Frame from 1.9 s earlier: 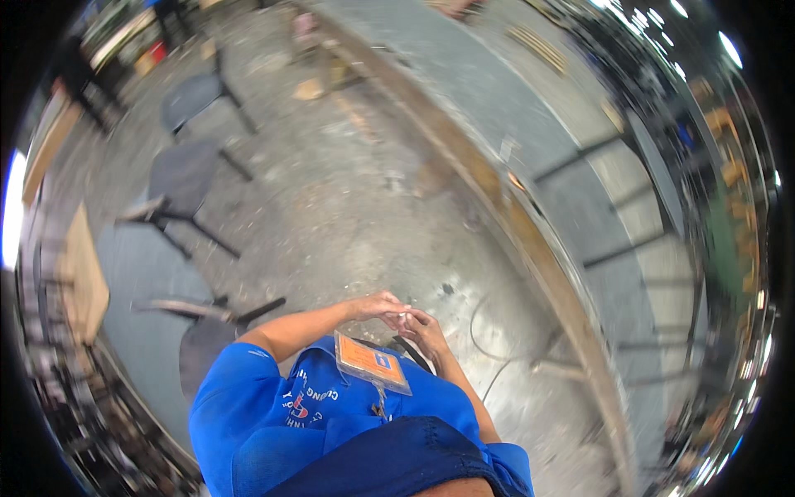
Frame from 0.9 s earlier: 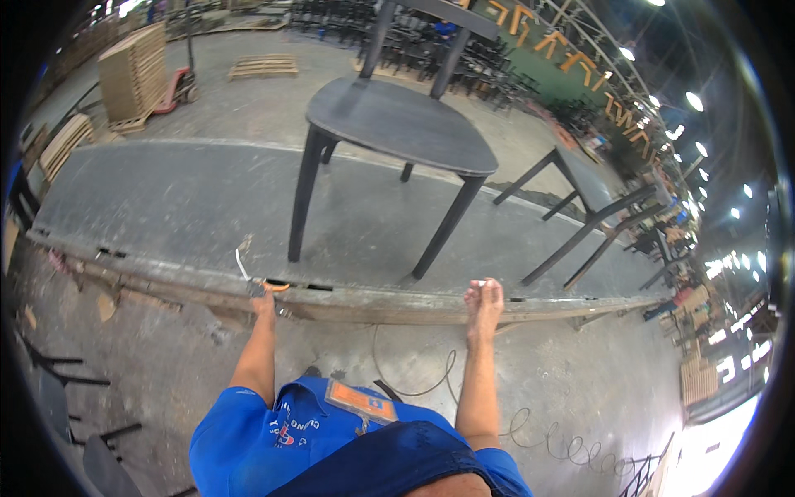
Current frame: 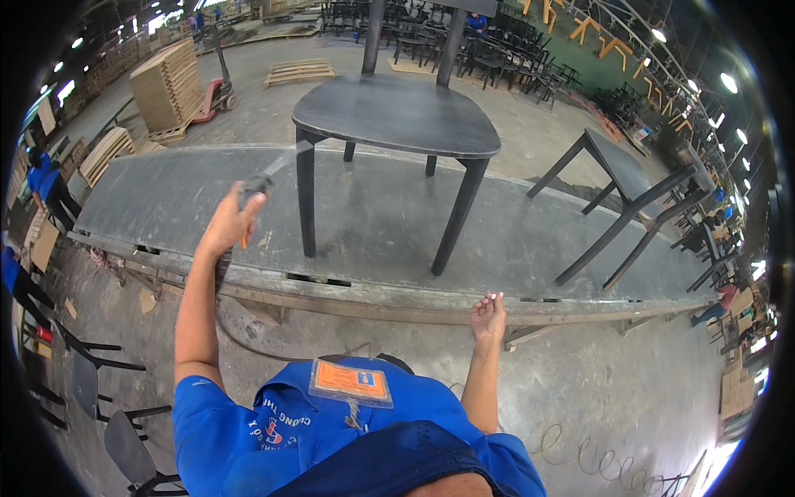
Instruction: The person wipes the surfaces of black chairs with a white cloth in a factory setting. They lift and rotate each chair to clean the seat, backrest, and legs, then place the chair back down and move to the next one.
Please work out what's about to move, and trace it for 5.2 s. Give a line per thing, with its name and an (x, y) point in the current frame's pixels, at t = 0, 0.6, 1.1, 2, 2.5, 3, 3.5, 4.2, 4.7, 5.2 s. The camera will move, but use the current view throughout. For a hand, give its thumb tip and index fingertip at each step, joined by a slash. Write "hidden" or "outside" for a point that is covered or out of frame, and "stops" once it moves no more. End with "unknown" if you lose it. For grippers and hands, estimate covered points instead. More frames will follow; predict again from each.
black wooden chair: (397, 118) (397, 118) (397, 118) (397, 118) (397, 118) (397, 118) (397, 118) (397, 118) (397, 118) (372, 129)
air blow gun with orange trigger: (255, 190) (445, 89) (236, 55) (237, 249) (355, 307) (276, 300) (274, 281) (292, 256) stops
white chalk stick: (493, 296) (513, 340) (535, 378) (529, 359) (513, 341) (457, 344) (344, 326) (388, 281) (339, 220) (359, 3)
left hand: (262, 194)/(255, 193) (469, 98)/(428, 86) (266, 47)/(233, 78) (253, 242)/(250, 259) (367, 307)/(342, 300) (283, 290)/(287, 301) (285, 274)/(284, 291) (373, 284)/(377, 281) (344, 224)/(347, 219) (355, 2)/outside
right hand: (503, 293)/(494, 295) (524, 337)/(517, 339) (547, 377)/(540, 377) (540, 354)/(534, 356) (522, 335)/(516, 339) (462, 341)/(458, 342) (341, 326)/(345, 322) (388, 282)/(392, 275) (424, 240)/(434, 226) unknown

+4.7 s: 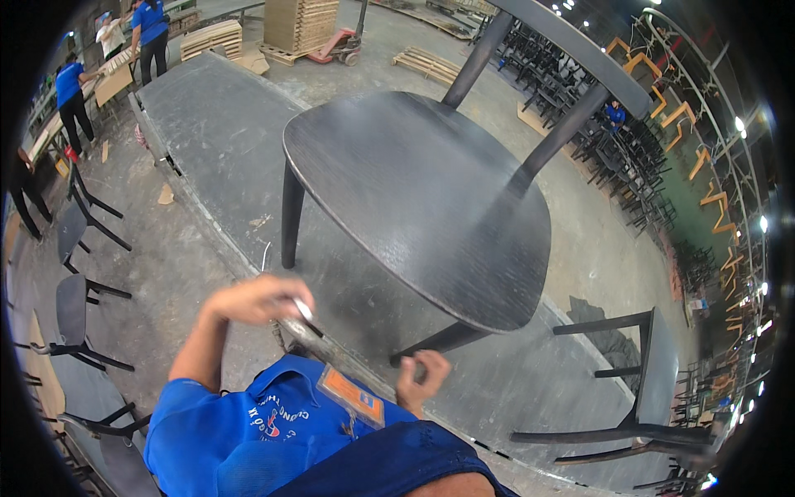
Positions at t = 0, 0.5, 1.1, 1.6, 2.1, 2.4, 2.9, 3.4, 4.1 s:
black wooden chair: (422, 205) (426, 202) (419, 204) (425, 204) (435, 218) (440, 210) (424, 199) (432, 204) (413, 209)
white chalk stick: (302, 308) (498, 30) (505, 33) (509, 37) (586, 74) (614, 106) (488, 7) (583, 114) (280, 67)
left hand: (303, 317)/(313, 310) (493, 26)/(498, 20) (495, 29)/(503, 25) (495, 34)/(509, 28) (583, 74)/(587, 67) (612, 106)/(616, 99) (485, 10)/(487, 1) (580, 115)/(582, 110) (279, 66)/(287, 69)

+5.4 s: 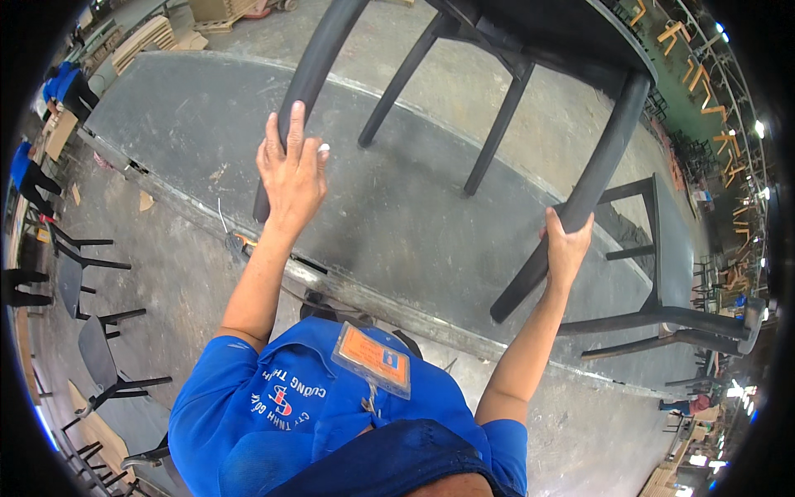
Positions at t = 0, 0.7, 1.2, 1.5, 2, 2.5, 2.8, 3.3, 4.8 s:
black wooden chair: (528, 37) (531, 42) (527, 22) (513, 4) (506, 2) (503, 3) (476, 6) (404, 11) (492, 33)
white chalk stick: (324, 149) (311, 140) (302, 184) (277, 177) (247, 146) (344, 256) (380, 278) (248, 281) (356, 41)
left hand: (319, 150)/(315, 143) (306, 141)/(304, 140) (297, 183)/(293, 179) (275, 177)/(271, 174) (247, 149)/(243, 142) (336, 254)/(353, 267) (373, 278)/(389, 293) (240, 288)/(257, 290) (351, 48)/(337, 41)
right hand: (555, 209)/(569, 210) (561, 182)/(573, 178) (543, 216)/(565, 210) (513, 235)/(541, 229) (447, 239)/(479, 238) (427, 247)/(468, 243) (400, 279)/(439, 246) (498, 175)/(488, 165) (549, 193)/(554, 202)

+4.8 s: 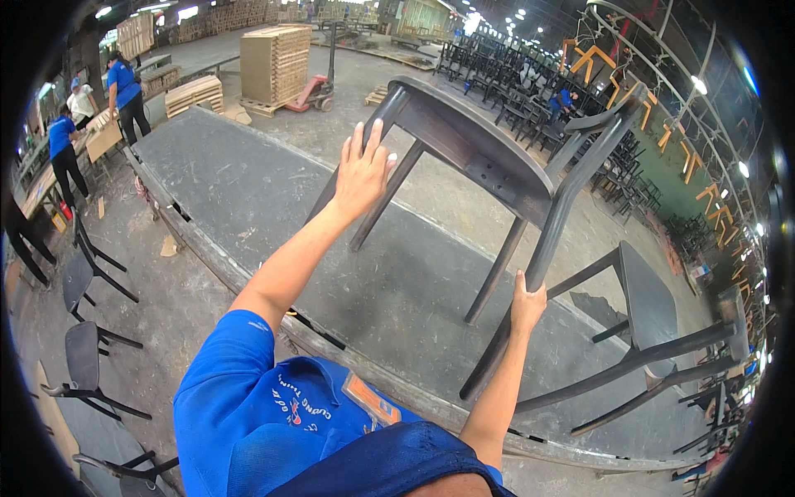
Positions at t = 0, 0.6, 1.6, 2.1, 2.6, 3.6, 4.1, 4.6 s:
black wooden chair: (478, 155) (469, 158) (469, 147) (476, 150) (478, 154) (486, 153) (490, 156) (499, 162)
white chalk stick: (393, 158) (357, 114) (353, 170) (346, 220) (326, 252) (310, 343) (336, 367) (316, 265)
left hand: (389, 162)/(381, 156) (363, 122)/(360, 107) (357, 172)/(349, 162) (346, 219)/(337, 221) (325, 253)/(319, 250) (309, 343)/(308, 342) (339, 368)/(338, 364) (317, 264)/(316, 259)
right hand: (523, 272)/(529, 281) (513, 279)/(525, 286) (520, 276)/(529, 283) (527, 269)/(528, 281) (534, 289)/(520, 296) (507, 281)/(519, 278) (509, 263)/(519, 259) (526, 276)/(535, 277)

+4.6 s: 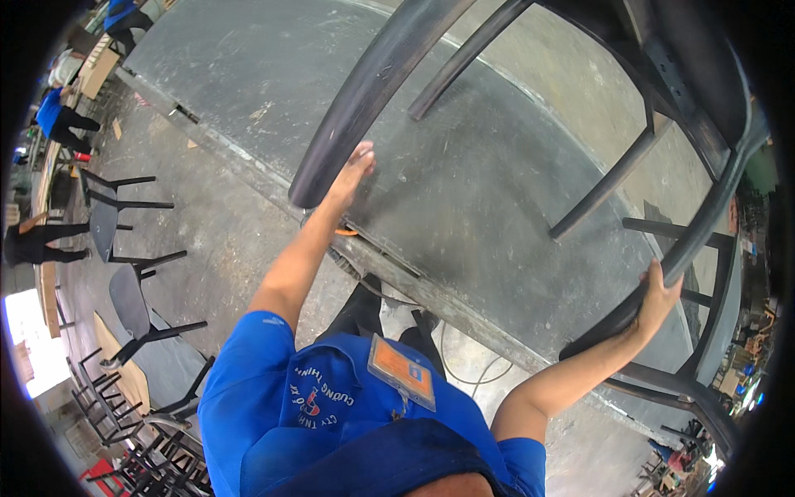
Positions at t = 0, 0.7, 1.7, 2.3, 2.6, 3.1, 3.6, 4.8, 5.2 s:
black wooden chair: (665, 75) (641, 66) (632, 67) (633, 51) (628, 50) (629, 49) (628, 36) (680, 90) (704, 125)
white chalk stick: (369, 154) (416, 109) (388, 105) (394, 101) (398, 98) (403, 95) hidden (381, 166) (478, 277)
left hand: (370, 154)/(369, 144) (417, 107)/(417, 88) (392, 110)/(390, 105) (405, 106)/(402, 105) (411, 98)/(406, 94) (408, 96)/(405, 95) (412, 113)/(404, 106) (382, 170)/(385, 173) (473, 276)/(477, 288)
right hand: (656, 257)/(662, 260) (682, 236)/(682, 239) (688, 225)/(687, 232) (689, 219)/(690, 228) (690, 215)/(690, 222) (690, 206)/(691, 214) (688, 213)/(688, 223) (666, 244)/(674, 247) (637, 263)/(653, 261)

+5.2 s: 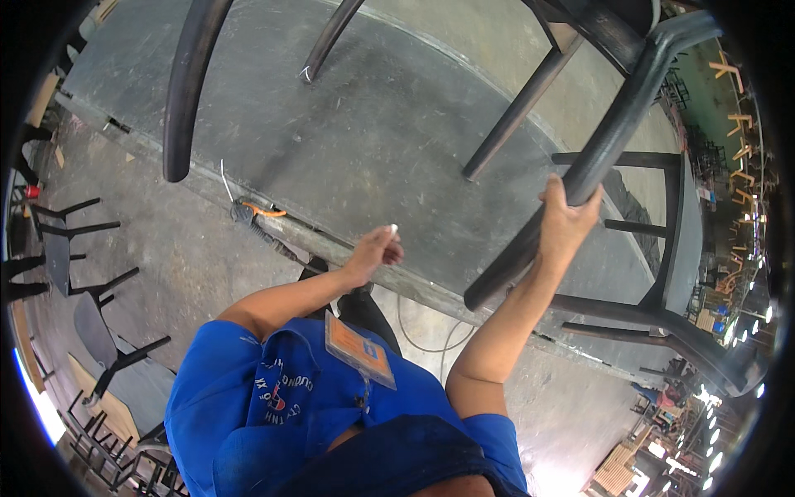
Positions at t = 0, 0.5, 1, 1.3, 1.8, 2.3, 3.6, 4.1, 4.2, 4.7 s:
black wooden chair: (602, 25) (592, 46) (574, 85) outside outside outside outside (573, 4) outside outside
white chalk stick: (394, 229) (429, 242) (479, 191) (464, 199) (457, 218) (445, 245) (262, 280) (293, 227) (278, 199) outside
left hand: (388, 227)/(396, 240) (433, 247)/(429, 238) (479, 192)/(472, 186) (464, 204)/(458, 205) (453, 244)/(468, 262) (443, 244)/(458, 256) (254, 286)/(268, 286) (280, 220)/(295, 234) (271, 199)/(285, 210) outside
right hand: (553, 177)/(575, 174) (562, 158)/(579, 153) (574, 126)/(582, 128) (561, 132)/(573, 130) (514, 184)/(553, 172) (505, 186)/(549, 174) (500, 132)/(450, 135) (628, 261)/(583, 224) (621, 242)/(593, 222) (630, 195)/(600, 193)

